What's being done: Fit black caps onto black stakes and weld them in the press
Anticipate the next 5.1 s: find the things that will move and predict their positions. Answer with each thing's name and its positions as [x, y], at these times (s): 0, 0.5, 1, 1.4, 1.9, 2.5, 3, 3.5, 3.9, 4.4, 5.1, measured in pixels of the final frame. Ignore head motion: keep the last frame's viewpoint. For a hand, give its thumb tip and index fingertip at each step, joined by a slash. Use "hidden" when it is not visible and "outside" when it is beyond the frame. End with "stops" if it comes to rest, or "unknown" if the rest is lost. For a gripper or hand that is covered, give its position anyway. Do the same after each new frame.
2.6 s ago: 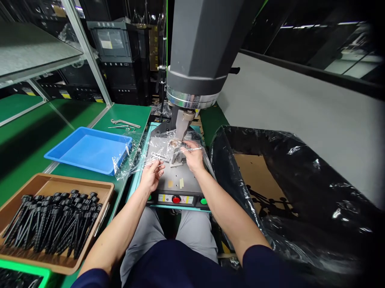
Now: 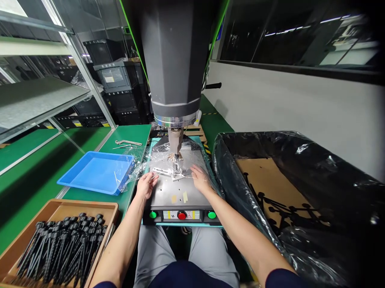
clear plastic film: [161, 164] [162, 163] [162, 165] [162, 165] [162, 165] [169, 166] [170, 166] [167, 167] [166, 167] [161, 165] [162, 168]
black capped stake: [176, 163] [176, 163] [176, 163] [176, 163] [176, 163] [176, 163] [176, 163] [176, 163] [176, 163] [178, 162] [175, 213]
left hand: [153, 173]/[151, 174] [153, 175]/[152, 175] [154, 186]/[153, 188] [158, 214]/[156, 218] [160, 210]/[159, 215] [149, 176]/[149, 175] [162, 176]/[168, 177] [155, 173]/[159, 171] [159, 170]/[161, 172] [162, 169]/[162, 171] [163, 173]/[161, 174]
right hand: [192, 173]/[188, 169] [193, 193]/[190, 186] [202, 220]/[197, 214] [213, 217]/[211, 220] [196, 216]/[196, 221] [211, 170]/[209, 169] [202, 178]/[202, 176] [193, 188]/[195, 177] [184, 175]/[183, 172] [175, 158]/[175, 154] [172, 208]/[173, 204]

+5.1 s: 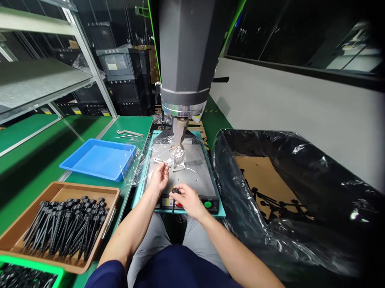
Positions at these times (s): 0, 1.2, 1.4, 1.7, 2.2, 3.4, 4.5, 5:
left hand: [164, 162]/[163, 163] [177, 204]/[177, 201] [176, 204]/[177, 201] [176, 203]/[177, 203] [175, 205]/[174, 204] [32, 287]/[32, 282] outside [78, 242]/[79, 236]

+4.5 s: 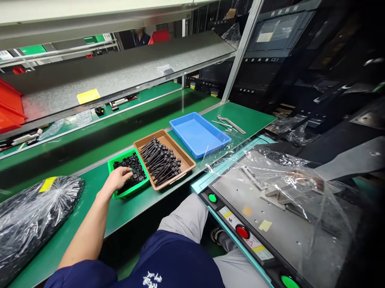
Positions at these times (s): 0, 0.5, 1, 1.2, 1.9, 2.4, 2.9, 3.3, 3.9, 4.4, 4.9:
clear plastic film: [286, 186] [286, 186] [286, 186] [286, 186] [286, 186] [286, 186] [286, 186] [291, 174] [292, 171] [287, 168] [284, 172]
black stake: hidden hidden hidden [285, 276] [256, 251] [258, 240] [275, 235] [306, 211] [310, 186] stops
black cap: hidden [168, 171] [231, 194] [249, 211] [251, 226] [256, 229] [278, 215] hidden hidden hidden hidden
left hand: [134, 174]/[133, 173] [167, 172]/[166, 168] [229, 199]/[227, 190] [244, 214]/[243, 207] [246, 225]/[245, 222] [249, 231]/[254, 228] [268, 209]/[265, 200] [275, 171]/[274, 176] [287, 179]/[275, 177] [284, 179]/[273, 177] [287, 187]/[272, 174]

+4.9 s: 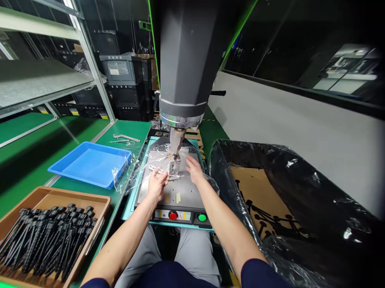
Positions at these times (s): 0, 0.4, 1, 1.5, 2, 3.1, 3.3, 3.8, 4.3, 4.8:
left hand: [168, 172]/[161, 167] [167, 168]/[155, 162] [157, 173]/[159, 176] [178, 165]/[176, 157] [169, 167]/[175, 157] [178, 164]/[177, 161] [177, 165]/[177, 158] [157, 181]/[157, 171] [153, 211]/[152, 215] [151, 175]/[155, 178]
right hand: [186, 159]/[185, 155] [184, 155]/[183, 152] [183, 178]/[178, 174] [188, 179]/[184, 172] [200, 170]/[201, 165] [203, 174]/[199, 171] [205, 173]/[199, 174] [200, 208]/[202, 207] [198, 215]/[199, 217] [189, 180]/[186, 181]

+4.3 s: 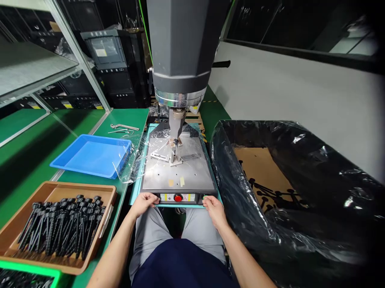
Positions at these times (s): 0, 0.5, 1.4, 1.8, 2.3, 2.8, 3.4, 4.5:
black stake: [176, 150] [176, 150] [176, 150] [176, 149] [177, 154] [177, 184] [172, 187] [161, 195]
black cap: hidden hidden hidden hidden [178, 142] [179, 179] [171, 181] [158, 190]
left hand: [159, 196]/[157, 199] [153, 163]/[158, 165] [161, 153]/[164, 153] [163, 148]/[159, 148] [162, 146]/[159, 145] [166, 177]/[164, 174] [173, 197]/[171, 196] [159, 208]/[161, 206]
right hand: [202, 196]/[204, 198] [192, 164]/[189, 165] [182, 158]/[183, 150] [178, 145]/[176, 138] [178, 146]/[177, 143] [176, 184]/[179, 178] [169, 190]/[165, 186] [154, 200]/[157, 194]

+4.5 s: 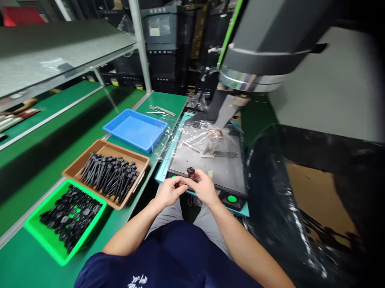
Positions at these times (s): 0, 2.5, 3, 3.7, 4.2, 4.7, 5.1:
black stake: hidden hidden hidden [222, 196] [213, 201] [211, 197] [213, 196]
black cap: hidden [112, 198] [144, 174] [183, 176] [195, 186] [203, 183] [208, 178]
left hand: [188, 186]/[190, 185] [116, 199]/[113, 194] [145, 173]/[147, 168] [181, 178]/[181, 169] [196, 190]/[195, 182] [202, 188]/[203, 180] [205, 182]/[210, 176]

